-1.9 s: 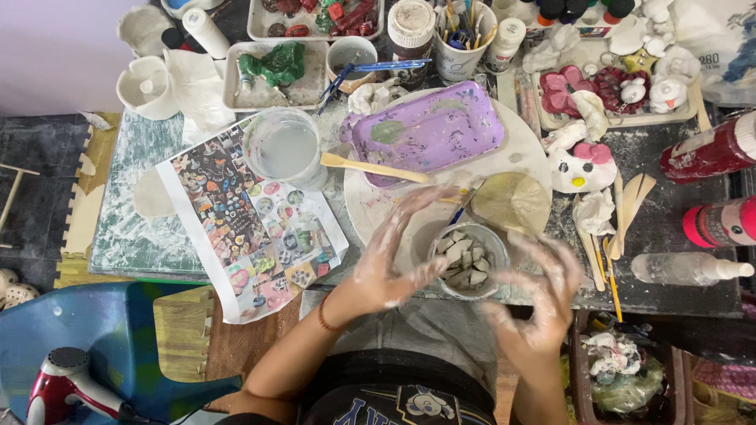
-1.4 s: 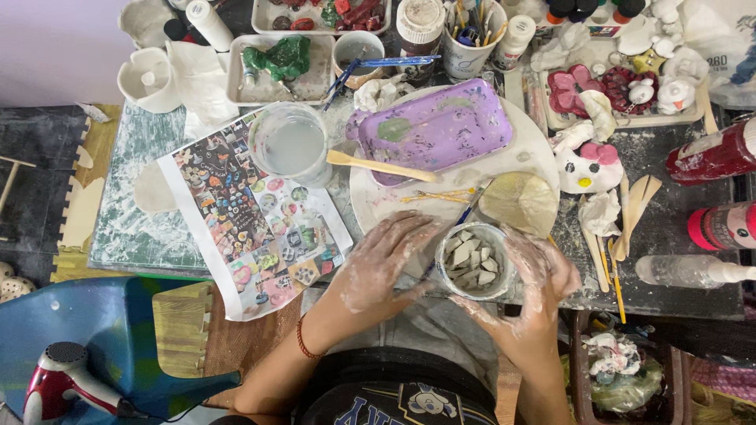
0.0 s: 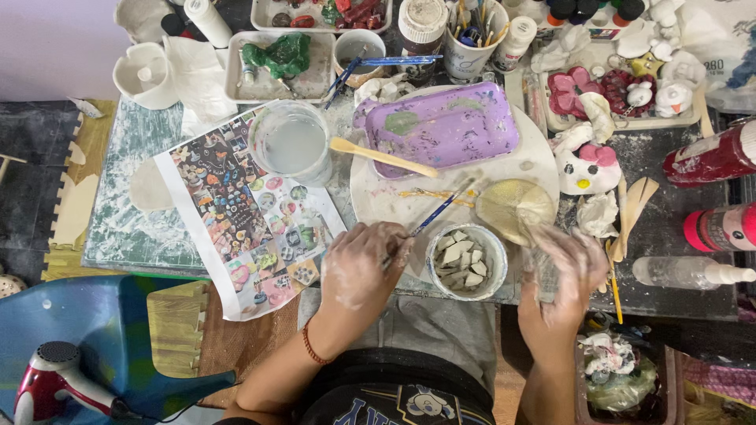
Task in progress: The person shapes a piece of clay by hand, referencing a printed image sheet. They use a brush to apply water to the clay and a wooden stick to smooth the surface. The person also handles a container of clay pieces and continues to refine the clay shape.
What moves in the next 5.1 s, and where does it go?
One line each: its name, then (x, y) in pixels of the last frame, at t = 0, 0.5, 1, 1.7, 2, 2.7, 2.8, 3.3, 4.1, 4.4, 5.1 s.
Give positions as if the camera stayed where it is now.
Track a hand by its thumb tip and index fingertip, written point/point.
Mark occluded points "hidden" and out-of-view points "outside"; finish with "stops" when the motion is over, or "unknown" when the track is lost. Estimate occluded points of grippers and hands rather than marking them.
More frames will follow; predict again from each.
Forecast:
long blue paintbrush: (433, 215) (544, 258) (530, 130) (532, 142) (594, 198) (611, 281) (611, 283) (630, 291) (637, 284) (619, 236) (571, 111)
round flat yellowish sponge: (516, 209) (516, 209) (516, 209) (516, 209) (516, 209) (516, 209) (516, 209) (516, 209) (516, 209) (516, 209) (502, 124)
left hand: (408, 247)/(399, 237) (470, 354)/(453, 294) (481, 311)/(435, 223) (481, 311)/(439, 227) (481, 308)/(444, 233) (481, 305)/(444, 236) (482, 305)/(445, 236) (482, 308)/(448, 237) (482, 304)/(445, 236) (478, 300)/(446, 235) (475, 300)/(442, 238)
right hand: (531, 259)/(539, 236) (520, 260)/(532, 244) (500, 151)/(523, 147) (501, 163)/(509, 158) (571, 210)/(574, 201) (584, 276)/(595, 277) (581, 279)/(595, 280) (628, 294)/(655, 275) (619, 275)/(631, 273) (623, 248)/(619, 234) (537, 117)/(550, 115)

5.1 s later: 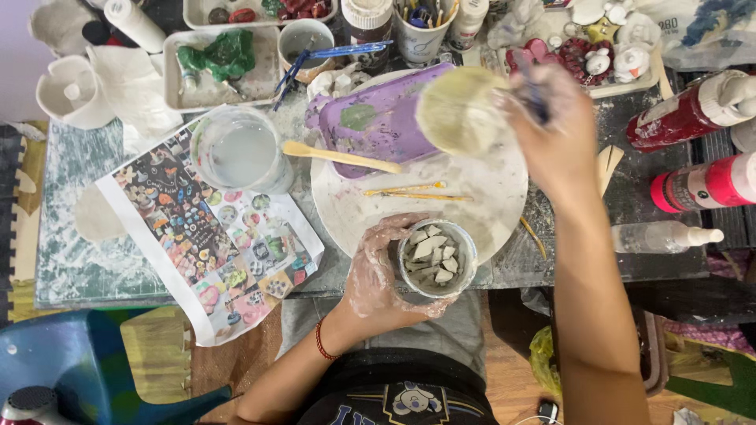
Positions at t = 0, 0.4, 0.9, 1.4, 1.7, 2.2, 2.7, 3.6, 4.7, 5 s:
long blue paintbrush: (532, 92) (513, 84) (535, 166) (533, 199) (509, 233) (519, 246) (505, 250) (499, 262) (492, 282) (492, 281)
round flat yellowish sponge: (463, 111) (452, 100) (446, 194) (468, 220) (469, 236) (468, 244) (463, 260) (460, 262) (444, 260) (437, 263)
left hand: (452, 295)/(412, 236) (452, 296)/(415, 232) (428, 242)/(386, 177) (432, 226)/(441, 191) (423, 247)/(451, 207) (427, 255)/(452, 215) (433, 262)/(449, 222) (463, 279)/(465, 220) (452, 260)/(471, 219) (452, 263)/(476, 222)
right hand: (499, 100)/(512, 97) (491, 97)/(503, 86) (516, 155)/(503, 142) (494, 224)/(496, 184) (520, 239)/(510, 204) (511, 246)/(507, 219) (500, 257)/(494, 212) (472, 266)/(481, 212) (455, 236)/(477, 224) (456, 235)/(475, 220)

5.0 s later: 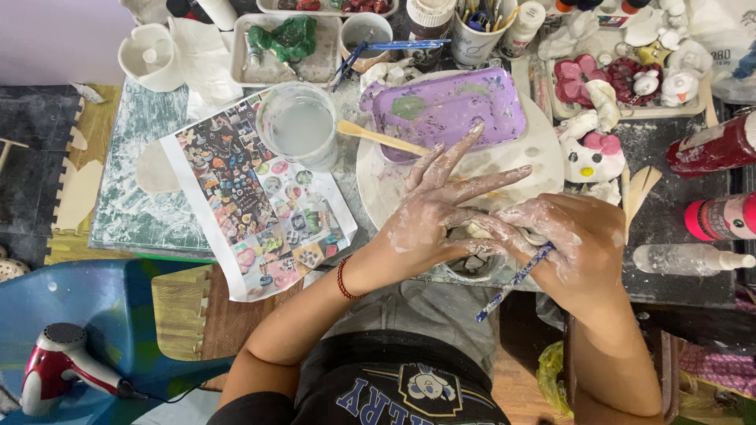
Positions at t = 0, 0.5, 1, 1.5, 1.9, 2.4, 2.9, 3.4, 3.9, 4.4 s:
long blue paintbrush: (521, 275) (522, 272) (524, 271) (526, 270) (526, 271) (532, 269) (581, 263) (621, 262) (674, 245) (653, 249)
round flat yellowish sponge: (487, 230) (484, 230) (486, 230) (488, 231) (490, 232) (496, 233) (513, 233) (533, 235) (582, 222) (559, 226)
left hand: (480, 257)/(511, 219) (474, 257)/(515, 194) (481, 259)/(509, 208) (475, 257)/(492, 234) (469, 260)/(477, 246) (476, 265)/(479, 245) (474, 260)/(480, 250) (464, 237)/(483, 206) (440, 229)/(483, 230) (446, 234)/(485, 227)
right hand: (490, 228)/(511, 215) (490, 220)/(507, 214) (495, 221)/(511, 212) (499, 220)/(512, 211) (499, 221)/(514, 212) (507, 219)/(521, 210) (524, 214)/(546, 205) (567, 214)/(581, 221) (648, 216)/(644, 218) (615, 212)/(613, 212)

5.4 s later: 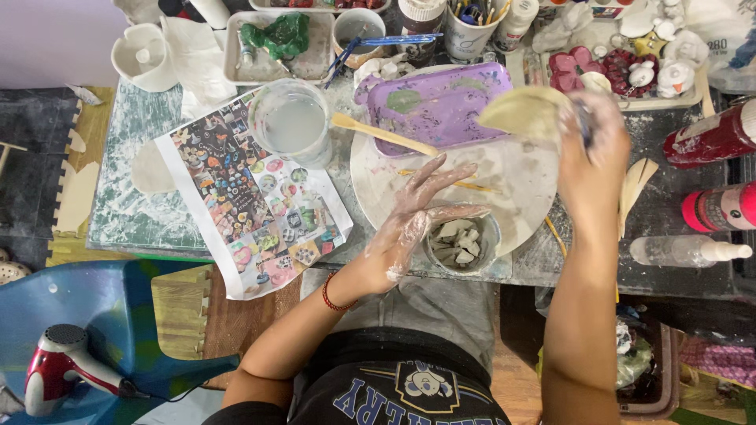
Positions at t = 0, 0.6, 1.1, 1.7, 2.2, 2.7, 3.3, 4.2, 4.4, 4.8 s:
clear plastic cup of clay pieces: (461, 240) (461, 240) (469, 238) (471, 237) (468, 235) (463, 236) (467, 237) (469, 237) (471, 238) (485, 230)
long blue paintbrush: (584, 124) (642, 223) (514, 323) (522, 316) (589, 282) (575, 277) (586, 296) (579, 287) (591, 235) (625, 218)
round flat yellowish sponge: (526, 113) (472, 104) stops
left hand: (426, 221)/(479, 210) (417, 203)/(460, 164) (426, 218)/(478, 192) (416, 219)/(461, 177) (420, 234)/(454, 187) (447, 245)/(471, 193) (452, 250)/(473, 197) (453, 250)/(477, 199) (455, 247)/(480, 197) (464, 247)/(483, 188)
right hand: (563, 112)/(566, 108) (673, 250)/(644, 193) (491, 304)/(500, 296) (509, 299)/(534, 289) (575, 248)/(576, 255) (522, 239)/(541, 252) (543, 257)/(560, 272) (548, 251)/(559, 259) (581, 212)/(583, 227) (605, 199)/(607, 211)

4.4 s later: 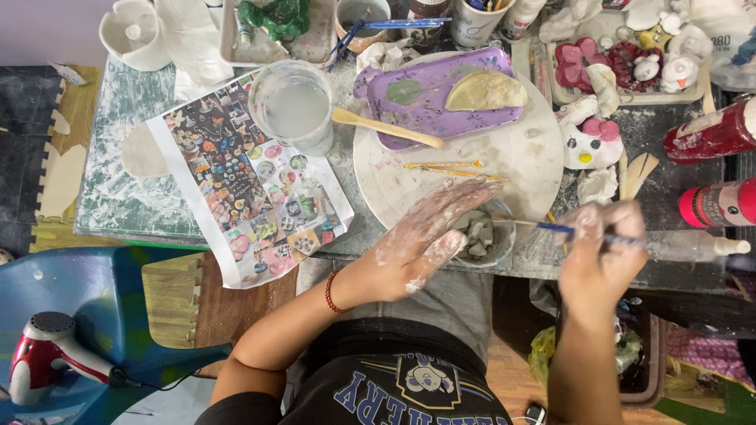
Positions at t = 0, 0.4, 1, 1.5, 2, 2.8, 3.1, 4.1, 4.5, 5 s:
clear plastic cup of clay pieces: (481, 234) (495, 226) (495, 227) (477, 229) (465, 228) (449, 226) stops
long blue paintbrush: (597, 235) (630, 216) (626, 206) (623, 212) (599, 216) (681, 163) (585, 107) (551, 126) stops
thin wooden stick: (445, 164) (445, 164) (445, 164) (445, 164) (445, 164) (445, 164) (445, 164) (510, 157) (537, 236) (483, 246)
left hand: (462, 243)/(489, 192) (471, 243)/(492, 183) (469, 239)/(487, 178) (452, 231)/(475, 178) (440, 222)/(465, 179) (383, 189)/(449, 167) (364, 180)/(446, 157) (337, 148)/(452, 156) (346, 157)/(462, 151) (371, 172)/(494, 165)
right hand: (588, 211)/(588, 227) (613, 199)/(614, 211) (623, 184)/(617, 204) (623, 190)/(614, 206) (582, 203)/(581, 214) (660, 156)/(657, 164) (562, 125)/(574, 114) (524, 179)/(531, 165) (559, 245)/(552, 235) (502, 269)/(511, 260)

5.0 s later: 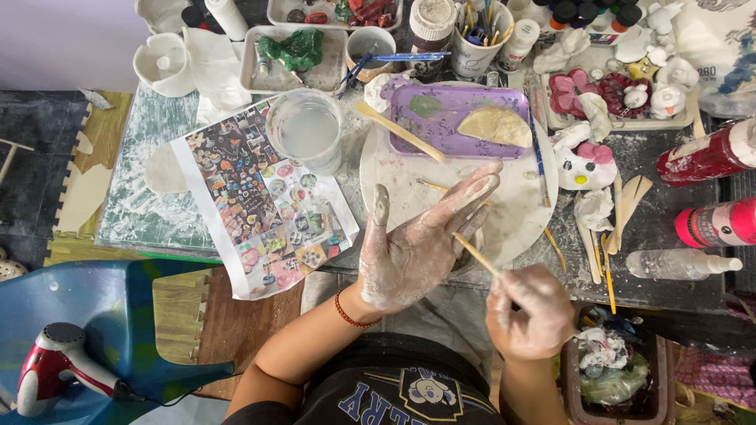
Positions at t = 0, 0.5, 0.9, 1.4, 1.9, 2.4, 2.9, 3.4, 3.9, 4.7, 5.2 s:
clear plastic cup of clay pieces: (449, 239) (449, 239) (449, 239) (449, 239) (449, 239) (455, 237) (454, 238) (478, 242) stops
thin wooden stick: (481, 259) (481, 237) (487, 227) (519, 220) (520, 252) (529, 253) (543, 262) (471, 265) (461, 257) (581, 227) (579, 237)
left hand: (378, 189)/(490, 185) (387, 196)/(489, 179) (392, 200)/(489, 184) (388, 209)/(483, 196) (405, 230)/(430, 160) (422, 223)/(449, 161) (415, 214)/(453, 163) (349, 218)/(450, 182) (368, 245)/(460, 190) (410, 248)/(459, 185) (433, 236)/(463, 181)
right hand: (500, 282)/(508, 274) (488, 264)/(505, 266) (499, 253)/(513, 259) (522, 254)/(530, 244) (535, 263)/(540, 258) (541, 266)/(546, 262) (554, 272)/(560, 265) (493, 293)/(498, 284) (469, 286)/(486, 279) (591, 236)/(599, 238) (586, 247)/(591, 247)

